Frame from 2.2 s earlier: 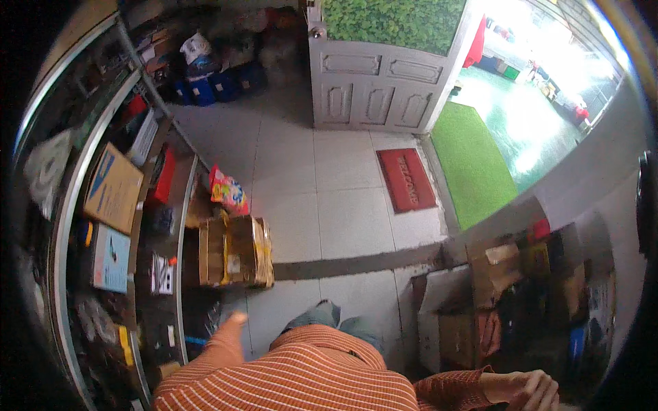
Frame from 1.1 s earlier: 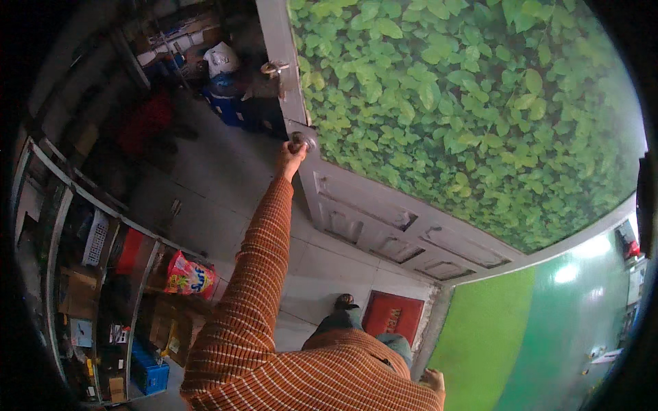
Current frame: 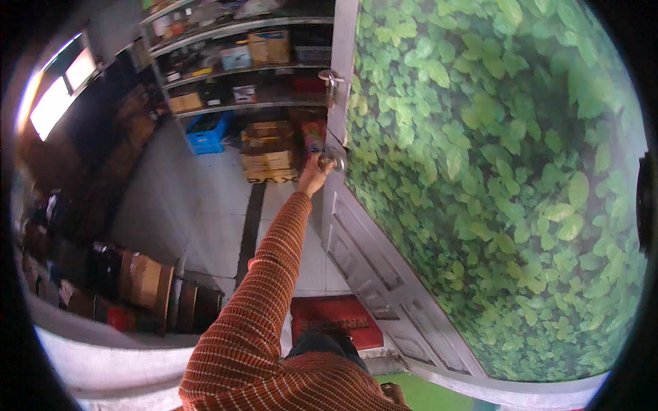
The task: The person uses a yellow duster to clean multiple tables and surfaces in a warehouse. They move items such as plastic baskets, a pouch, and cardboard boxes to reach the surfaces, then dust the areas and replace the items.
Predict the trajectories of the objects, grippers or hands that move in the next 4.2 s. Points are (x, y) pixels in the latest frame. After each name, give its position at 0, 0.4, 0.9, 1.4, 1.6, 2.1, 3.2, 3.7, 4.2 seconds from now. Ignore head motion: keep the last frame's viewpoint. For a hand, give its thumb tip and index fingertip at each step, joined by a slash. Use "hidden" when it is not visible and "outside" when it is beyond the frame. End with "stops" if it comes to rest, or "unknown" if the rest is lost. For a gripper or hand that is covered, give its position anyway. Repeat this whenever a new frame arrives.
grey door with green leaf-print panel: (463, 206) (448, 198) (457, 183) (450, 166) (447, 159) (443, 149) (456, 140) outside hidden
brass padlock: (328, 80) (328, 80) (328, 80) (328, 95) (320, 103) (342, 92) (323, 85) hidden hidden
left hand: (332, 164)/(320, 155) (336, 169)/(324, 160) (337, 162)/(336, 166) (329, 171)/(323, 175) (327, 175)/(317, 178) (321, 179)/(310, 183) (314, 173)/(322, 172) (312, 376)/(323, 368) unknown
right hand: (380, 388)/(381, 388) (377, 324)/(379, 321) (401, 264)/(404, 261) (325, 112)/(339, 111) (332, 114)/(326, 111) (348, 103)/(341, 97) (330, 198)/(349, 194) outside outside

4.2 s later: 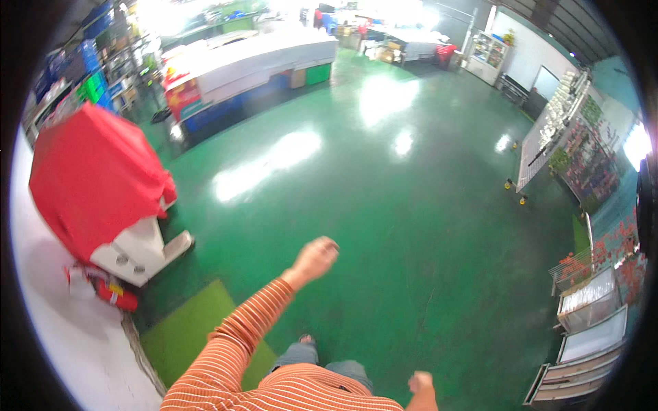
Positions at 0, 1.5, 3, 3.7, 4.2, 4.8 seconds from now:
left hand: (332, 258)/(333, 253) (361, 97)/(357, 100) (430, 53)/(430, 53) (427, 64)/(426, 64) (455, 52)/(455, 53) (455, 45)/(456, 45)
right hand: (408, 378)/(410, 377) (412, 35)/(413, 33) (448, 89)/(448, 89) (454, 68)/(454, 69) (464, 72)/(464, 72) (462, 66)/(463, 67)

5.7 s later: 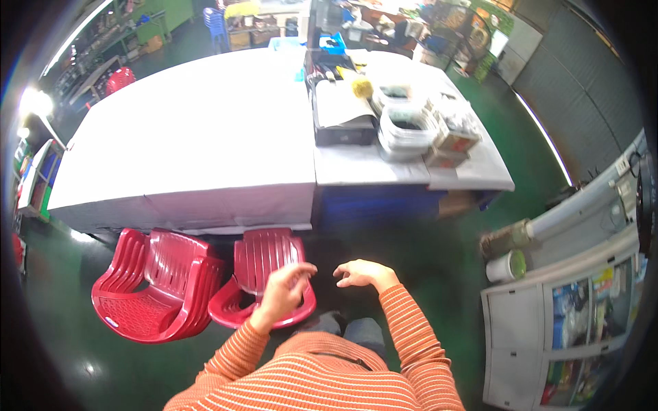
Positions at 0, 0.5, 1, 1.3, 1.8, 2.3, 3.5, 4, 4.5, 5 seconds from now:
yellow duster with collapsible cover: (357, 83) (354, 74) (347, 77) (349, 78) (464, 135) (539, 146) (486, 103) (425, 90) (413, 65) (457, 86)
left hand: (307, 278)/(312, 270) (252, 268)/(254, 262) (311, 230)/(310, 226) (318, 201)/(319, 195) (458, 137)/(481, 119) (551, 107)/(546, 110) (508, 131)/(508, 139) (450, 147)/(442, 138) stops
right hand: (341, 284)/(336, 274) (354, 75)/(355, 70) (343, 87)/(351, 72) (346, 73)/(353, 75) (509, 135)/(479, 135) (526, 223)/(518, 212) (507, 140)/(505, 137) (451, 109)/(449, 108) (422, 85)/(420, 83) (460, 100)/(460, 102)

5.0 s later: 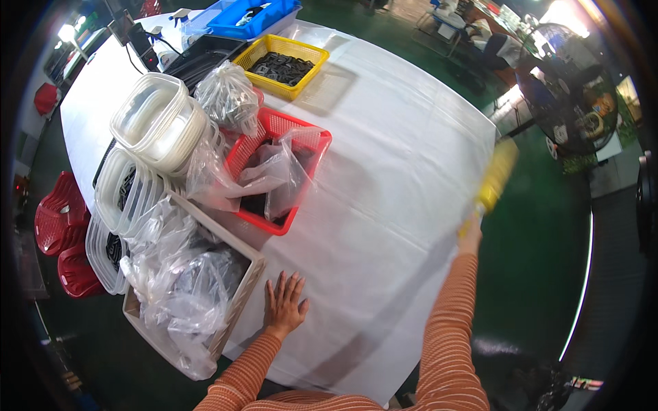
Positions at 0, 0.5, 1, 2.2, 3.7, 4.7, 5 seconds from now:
yellow duster with collapsible cover: (495, 180) (442, 216) (408, 299) (391, 391) (83, 175) (60, 159) (58, 140)
left hand: (306, 302)/(302, 280) (306, 291)/(305, 271) (265, 364)/(272, 359) outside/(163, 410) (142, 399)/(143, 397) (71, 322)/(72, 323) (49, 274)/(50, 275)
right hand: (475, 212)/(472, 215) (428, 292)/(435, 280) (443, 365)/(453, 350) outside (96, 210)/(104, 205) (64, 177)/(68, 168) (58, 169)/(61, 163)

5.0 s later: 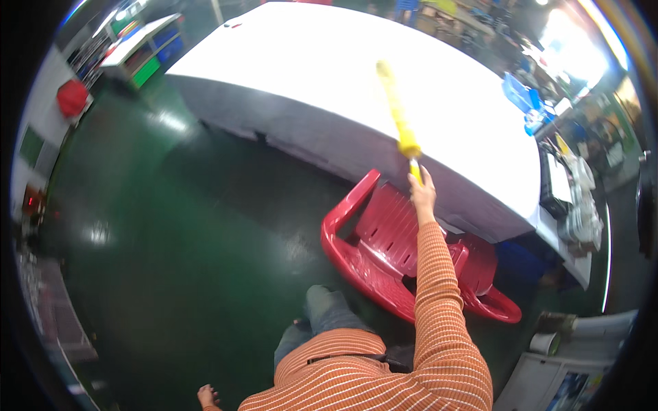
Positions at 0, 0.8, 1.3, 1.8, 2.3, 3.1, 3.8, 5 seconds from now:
yellow duster with collapsible cover: (400, 118) (299, 92) (519, 180) (440, 72) (459, 71) (440, 45) (471, 84) (413, 21)
left hand: (207, 384)/(209, 383) (264, 91)/(267, 91) (364, 81)/(371, 76) (388, 94)/(393, 90) (387, 96)/(392, 93) (385, 99)/(389, 96) (389, 97)/(394, 93) (373, 83)/(376, 78)
right hand: (411, 176)/(420, 167) (331, 128)/(336, 119) (488, 184)/(493, 192) (452, 105)/(457, 102) (473, 100)/(478, 101) (449, 65)/(450, 65) (458, 101)/(464, 104) (400, 35)/(404, 36)

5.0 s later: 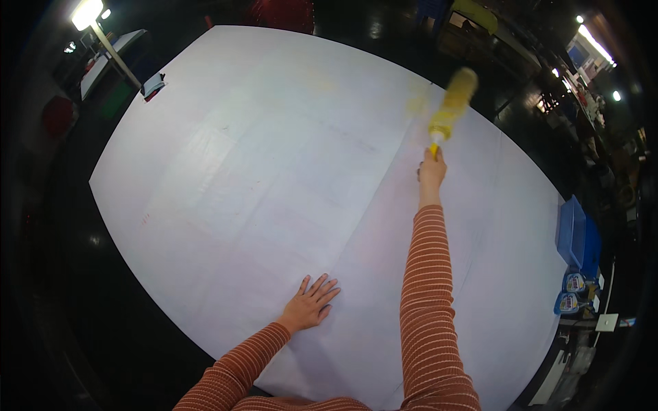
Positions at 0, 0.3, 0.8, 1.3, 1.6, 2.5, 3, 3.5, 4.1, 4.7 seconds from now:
yellow duster with collapsible cover: (449, 111) (308, 111) (396, 199) (217, 309) (206, 346) outside (117, 306) (305, 222) (132, 132) (105, 150)
left hand: (329, 308)/(338, 290) (329, 308)/(337, 290) (319, 312)/(326, 299) outside outside (102, 327)/(103, 316) (86, 274)/(88, 261) (84, 316)/(87, 317) (63, 217)/(65, 211) (70, 187)/(73, 184)
right hand: (414, 152)/(423, 146) (330, 173)/(336, 157) (391, 331)/(408, 309) (256, 380)/(260, 367) outside/(251, 409) outside (157, 328)/(146, 312) (265, 241)/(284, 237) (136, 196)/(142, 183) (112, 189)/(116, 175)

